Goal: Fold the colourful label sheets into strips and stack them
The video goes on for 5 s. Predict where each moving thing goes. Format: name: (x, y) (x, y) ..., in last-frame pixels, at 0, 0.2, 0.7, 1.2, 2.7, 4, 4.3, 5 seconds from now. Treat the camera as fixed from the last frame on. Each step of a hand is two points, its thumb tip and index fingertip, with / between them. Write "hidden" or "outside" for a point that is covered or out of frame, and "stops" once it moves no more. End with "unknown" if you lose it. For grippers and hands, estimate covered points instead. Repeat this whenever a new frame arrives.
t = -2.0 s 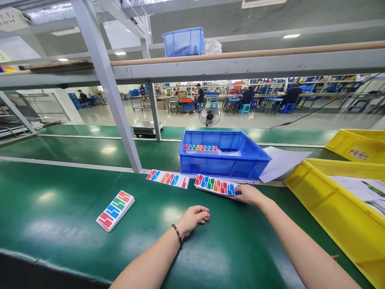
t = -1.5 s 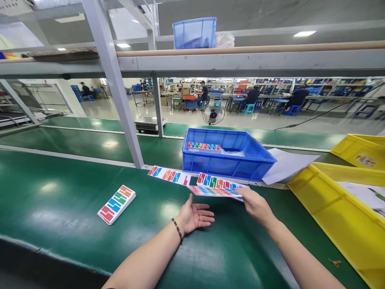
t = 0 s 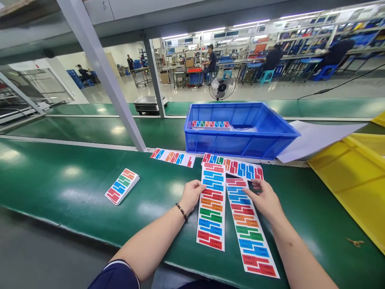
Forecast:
bundle of colourful label sheets: (212, 206) (215, 213) (218, 215) (223, 214) (221, 205) (227, 212) (221, 222) (242, 233)
left hand: (209, 184)/(203, 190) (213, 189)/(207, 193) (212, 188)/(206, 194) (207, 186)/(204, 190) (211, 190)/(206, 190) (209, 183)/(203, 188) (218, 193)/(211, 196) (231, 242)/(237, 219)
right hand: (241, 187)/(244, 183) (226, 192)/(230, 198) (227, 194)/(226, 197) (239, 193)/(235, 190) (227, 195)/(234, 201) (247, 193)/(254, 196) (237, 195)/(236, 198) (253, 181)/(249, 177)

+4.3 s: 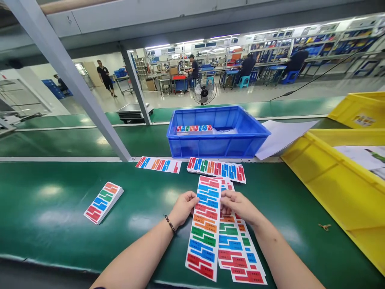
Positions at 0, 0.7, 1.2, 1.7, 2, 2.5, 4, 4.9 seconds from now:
bundle of colourful label sheets: (206, 227) (226, 235) (226, 235) (226, 235) (226, 235) (226, 235) (226, 235) (213, 256)
single colourful label sheet: hidden (215, 168) (214, 161) (207, 194) (214, 197) (222, 233) (210, 212) hidden
left hand: (201, 197)/(196, 201) (218, 246)/(223, 221) (209, 212)/(215, 209) (177, 179)/(198, 189) (178, 179)/(195, 195) (203, 218)/(210, 242) (193, 187)/(201, 194) outside
right hand: (220, 197)/(220, 199) (236, 180)/(232, 177) (241, 172)/(234, 171) (241, 199)/(232, 198) (248, 202)/(240, 197) (237, 189)/(233, 185) (237, 194)/(231, 194) (212, 232)/(202, 214)

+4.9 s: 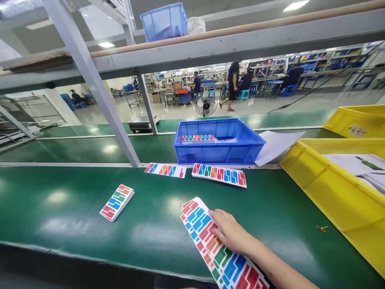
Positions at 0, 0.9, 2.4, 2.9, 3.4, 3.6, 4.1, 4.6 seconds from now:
bundle of colourful label sheets: (217, 247) (229, 252) (222, 240) (214, 257) (211, 198) (212, 197) (213, 195) (209, 198)
left hand: (214, 278)/(223, 284) (201, 247)/(206, 246) (190, 233)/(187, 235) (213, 233)/(214, 228) (202, 197)/(209, 194) (209, 202)/(209, 194) (208, 203)/(207, 197) (206, 200)/(202, 199)

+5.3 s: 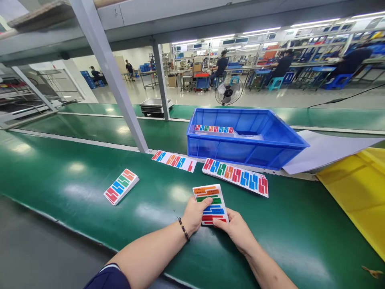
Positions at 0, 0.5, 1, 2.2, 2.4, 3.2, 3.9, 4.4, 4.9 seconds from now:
bundle of colourful label sheets: (211, 205) (220, 223) (221, 229) (219, 239) (219, 240) (218, 223) (222, 231) (211, 211) (222, 216)
left hand: (213, 197)/(213, 195) (226, 217)/(227, 215) (226, 222)/(229, 223) (226, 226)/(218, 233) (227, 227)/(217, 231) (226, 212)/(225, 212) (230, 219)/(227, 217) (215, 204)/(218, 202) (212, 203)/(207, 220)
right hand: (212, 218)/(212, 212) (235, 211)/(231, 211) (233, 213)/(228, 217) (225, 215)/(220, 217) (225, 214)/(221, 219) (235, 206)/(231, 205) (231, 207)/(229, 214) (215, 215)/(212, 209) unknown

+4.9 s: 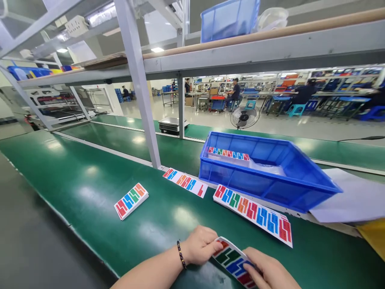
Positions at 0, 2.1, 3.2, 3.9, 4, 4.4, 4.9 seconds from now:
bundle of colourful label sheets: (233, 261) (236, 255) (237, 252) (243, 249) (249, 265) (249, 286) (248, 288)

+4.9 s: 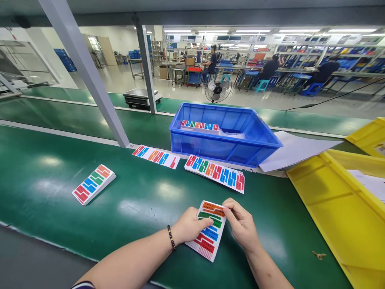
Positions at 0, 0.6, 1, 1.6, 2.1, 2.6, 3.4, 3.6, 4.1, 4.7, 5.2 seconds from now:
bundle of colourful label sheets: (208, 230) (207, 235) (206, 237) (206, 245) (205, 250) (205, 253) (216, 210) (211, 214) (215, 207) (209, 202) (208, 199)
left hand: (215, 221)/(214, 226) (213, 227)/(213, 231) (212, 229)/(212, 233) (213, 237)/(211, 243) (213, 246)/(210, 250) (212, 249)/(206, 253) (208, 208)/(209, 197) (210, 216)/(212, 200) (204, 205)/(209, 205) (192, 199)/(195, 201) (188, 196)/(189, 201)
right hand: (224, 206)/(223, 214) (221, 211)/(219, 221) (219, 210)/(220, 222) (217, 213)/(221, 225) (215, 217)/(221, 231) (210, 221)/(217, 235) (227, 211)/(219, 211) (230, 214)/(218, 210) (225, 208)/(222, 200) (229, 207)/(227, 204) (230, 204)/(226, 206)

